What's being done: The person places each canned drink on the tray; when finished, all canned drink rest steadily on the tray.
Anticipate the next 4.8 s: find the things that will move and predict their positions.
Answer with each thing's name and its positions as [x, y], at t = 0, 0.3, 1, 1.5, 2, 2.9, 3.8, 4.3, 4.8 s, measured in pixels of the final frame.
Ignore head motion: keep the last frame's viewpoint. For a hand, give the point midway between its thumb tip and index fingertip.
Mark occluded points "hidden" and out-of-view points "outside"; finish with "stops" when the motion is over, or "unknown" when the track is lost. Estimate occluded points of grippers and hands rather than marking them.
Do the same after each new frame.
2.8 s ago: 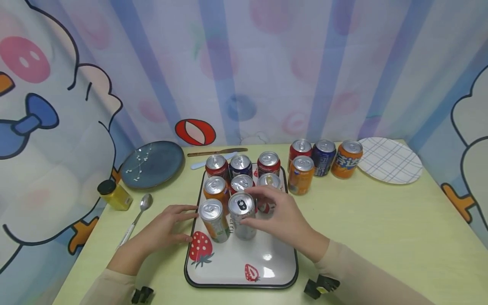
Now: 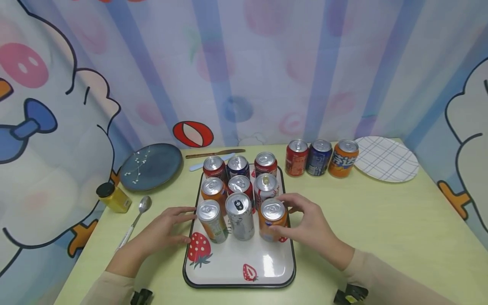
orange Fanta can: [343, 158] [343, 158] [343, 158] [343, 159] [347, 170] [298, 240] [221, 256] stops
right hand: [270, 208] [270, 208] [334, 155] [339, 150] [342, 160] [294, 229] [217, 246] [225, 244] [287, 185]

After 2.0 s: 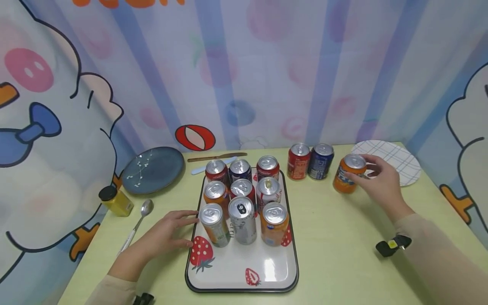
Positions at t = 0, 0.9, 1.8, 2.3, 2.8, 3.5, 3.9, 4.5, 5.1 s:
orange Fanta can: [349, 174] [300, 244] [223, 260] stops
blue Pepsi can: [320, 162] [320, 162] [320, 162] [320, 162] [320, 162] [320, 162] [321, 163] [330, 192] [310, 241]
right hand: [344, 164] [297, 232] [220, 249] [228, 248] [290, 188] [320, 152] [316, 154] [324, 182] [307, 229]

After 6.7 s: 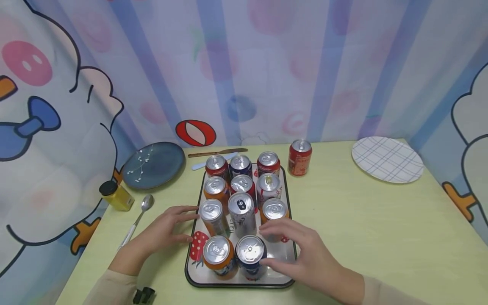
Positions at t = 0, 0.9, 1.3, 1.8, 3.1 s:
red cola can: [300, 158] [300, 158] [300, 158] [301, 167] [286, 250]
right hand: [259, 240] [304, 152] [298, 149] [299, 158] [286, 237]

